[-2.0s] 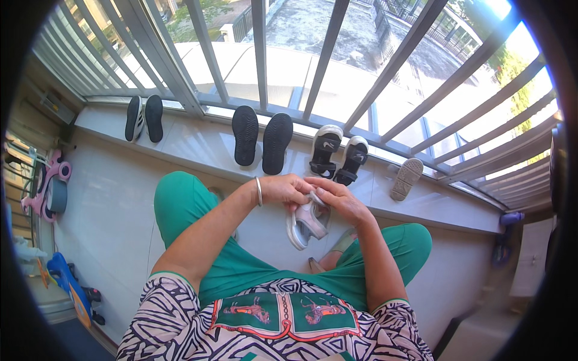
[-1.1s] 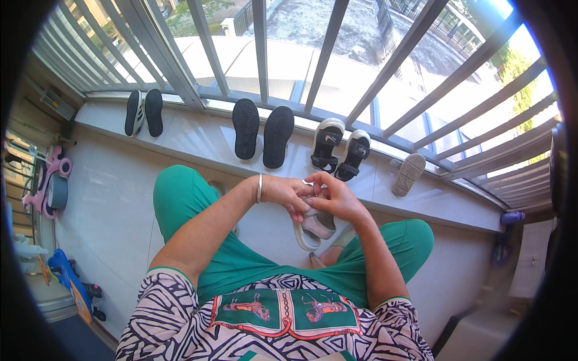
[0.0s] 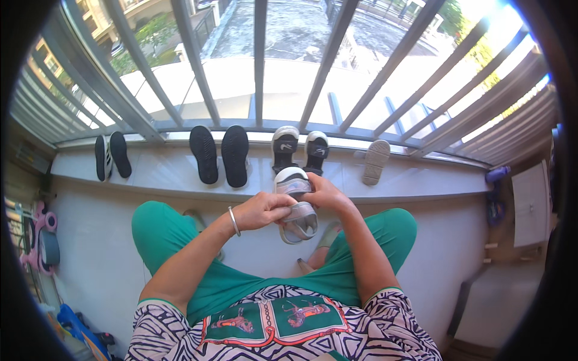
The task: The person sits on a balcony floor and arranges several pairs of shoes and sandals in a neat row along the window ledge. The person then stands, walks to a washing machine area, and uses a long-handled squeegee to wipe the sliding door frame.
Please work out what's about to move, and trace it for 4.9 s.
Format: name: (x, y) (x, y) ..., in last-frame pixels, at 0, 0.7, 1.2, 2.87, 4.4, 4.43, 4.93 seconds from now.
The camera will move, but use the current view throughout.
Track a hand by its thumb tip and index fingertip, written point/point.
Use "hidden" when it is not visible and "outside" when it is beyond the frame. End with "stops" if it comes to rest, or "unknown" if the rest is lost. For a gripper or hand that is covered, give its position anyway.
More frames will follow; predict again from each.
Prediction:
light pink strap sandal: (295, 205) (346, 164) (344, 160) stops
light pink strap sandal: (375, 162) (375, 162) (375, 162) (399, 148) (262, 180) stops
left hand: (289, 212)/(299, 208) (283, 209)/(290, 194) (283, 211)/(289, 196) (281, 211)/(287, 195) (261, 162)/(281, 170) stops
right hand: (301, 198)/(300, 182) (357, 162)/(358, 151) (356, 159)/(356, 148) (394, 144)/(403, 150) (286, 171)/(284, 154) stops

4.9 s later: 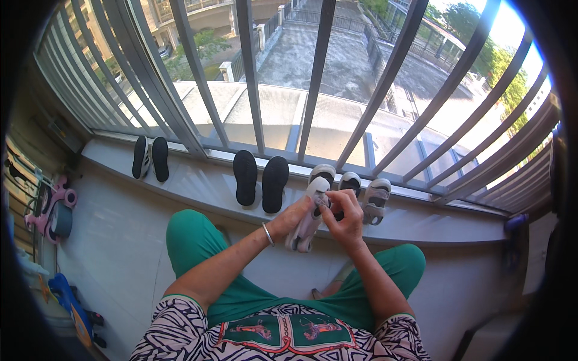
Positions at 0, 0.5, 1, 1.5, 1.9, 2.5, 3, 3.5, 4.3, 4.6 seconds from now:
light pink strap sandal: (308, 215) (312, 212) (309, 215) (299, 205) (310, 216) (319, 213) (306, 206) stops
left hand: (309, 198)/(322, 202) (313, 207)/(310, 187) (304, 198)/(316, 195) (282, 180)/(311, 187) (302, 195)/(316, 206) (315, 225)/(315, 200) (297, 200)/(301, 187) (299, 201)/(303, 187) (298, 203)/(300, 187) (306, 208)/(297, 189)
right hand: (324, 208)/(330, 195) (321, 208)/(327, 204) (329, 202)/(329, 201) (326, 207)/(320, 205) (330, 216)/(322, 217) (324, 210)/(315, 206) (319, 210)/(317, 207) (318, 211)/(315, 206) (316, 212)/(308, 207) (320, 207)/(312, 203)

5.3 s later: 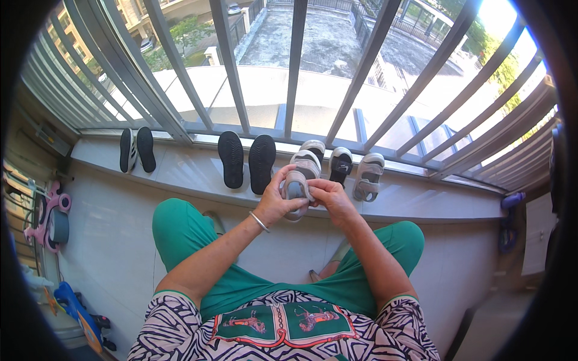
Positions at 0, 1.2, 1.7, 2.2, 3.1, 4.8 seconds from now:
light pink strap sandal: (299, 184) (297, 182) (295, 175) (321, 176) (401, 185) (404, 182)
left hand: (306, 202)/(295, 166) (292, 189)/(291, 165) (289, 187)/(287, 162) (309, 207)/(314, 173) (310, 192)/(309, 164) unknown
right hand: (310, 187)/(302, 183) (310, 185)/(304, 184) (309, 186)/(311, 177) (319, 194)/(319, 183) (404, 201)/(405, 195) (405, 199)/(407, 193)

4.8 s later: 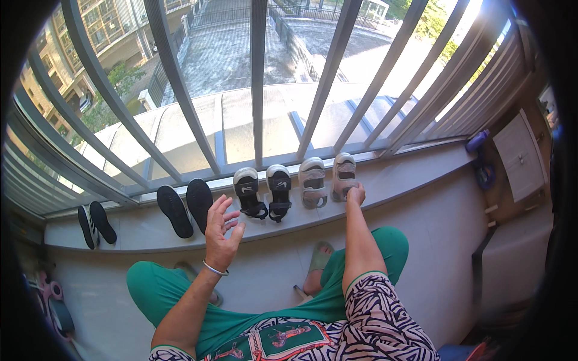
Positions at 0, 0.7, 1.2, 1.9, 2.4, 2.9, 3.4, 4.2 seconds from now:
white sneaker with black stripes and sole: (200, 203) (200, 203) (200, 203) (200, 203) (210, 199) (218, 219) (226, 222) (224, 246)
right hand: (354, 189)/(355, 182) (354, 187)/(355, 184) (358, 190)/(366, 186) (233, 227)/(236, 216) (209, 219)/(231, 193) (246, 219)/(232, 211) (258, 215)/(240, 213) (251, 222)/(233, 232)

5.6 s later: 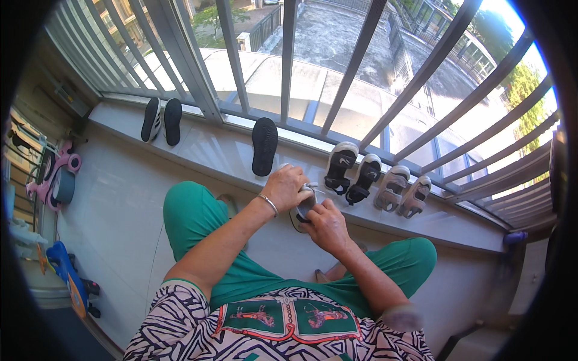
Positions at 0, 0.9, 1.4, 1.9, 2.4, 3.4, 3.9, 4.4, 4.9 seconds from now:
white sneaker with black stripes and sole: (304, 203) (305, 190) (306, 174) (299, 167) (308, 170) (315, 170) (231, 144) (228, 141) (229, 131)
left hand: (309, 192)/(306, 184) (293, 167)/(290, 154) (286, 151)/(271, 139) (270, 140)/(278, 130) (280, 184)/(275, 148) (301, 175)/(288, 149) (227, 143)/(219, 120) (234, 136)/(222, 122) (232, 130)/(220, 116)
right hand: (305, 226)/(311, 220) (316, 213)/(320, 207) (320, 202)/(326, 196) (327, 199)/(329, 192) (326, 185)/(327, 176) (312, 196)/(315, 185) (306, 199)/(307, 193) (311, 204)/(311, 198) (310, 205)/(309, 198)

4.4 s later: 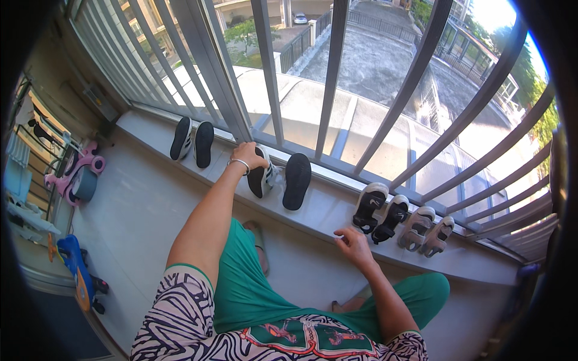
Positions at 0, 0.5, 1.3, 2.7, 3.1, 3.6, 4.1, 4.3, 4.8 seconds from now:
white sneaker with black stripes and sole: (260, 172) (262, 164) (245, 172) (256, 163) stops
left hand: (265, 165)/(253, 148) (263, 158)/(251, 142) (248, 165)/(237, 150) (264, 151)/(246, 142) (263, 156)/(245, 141) stops

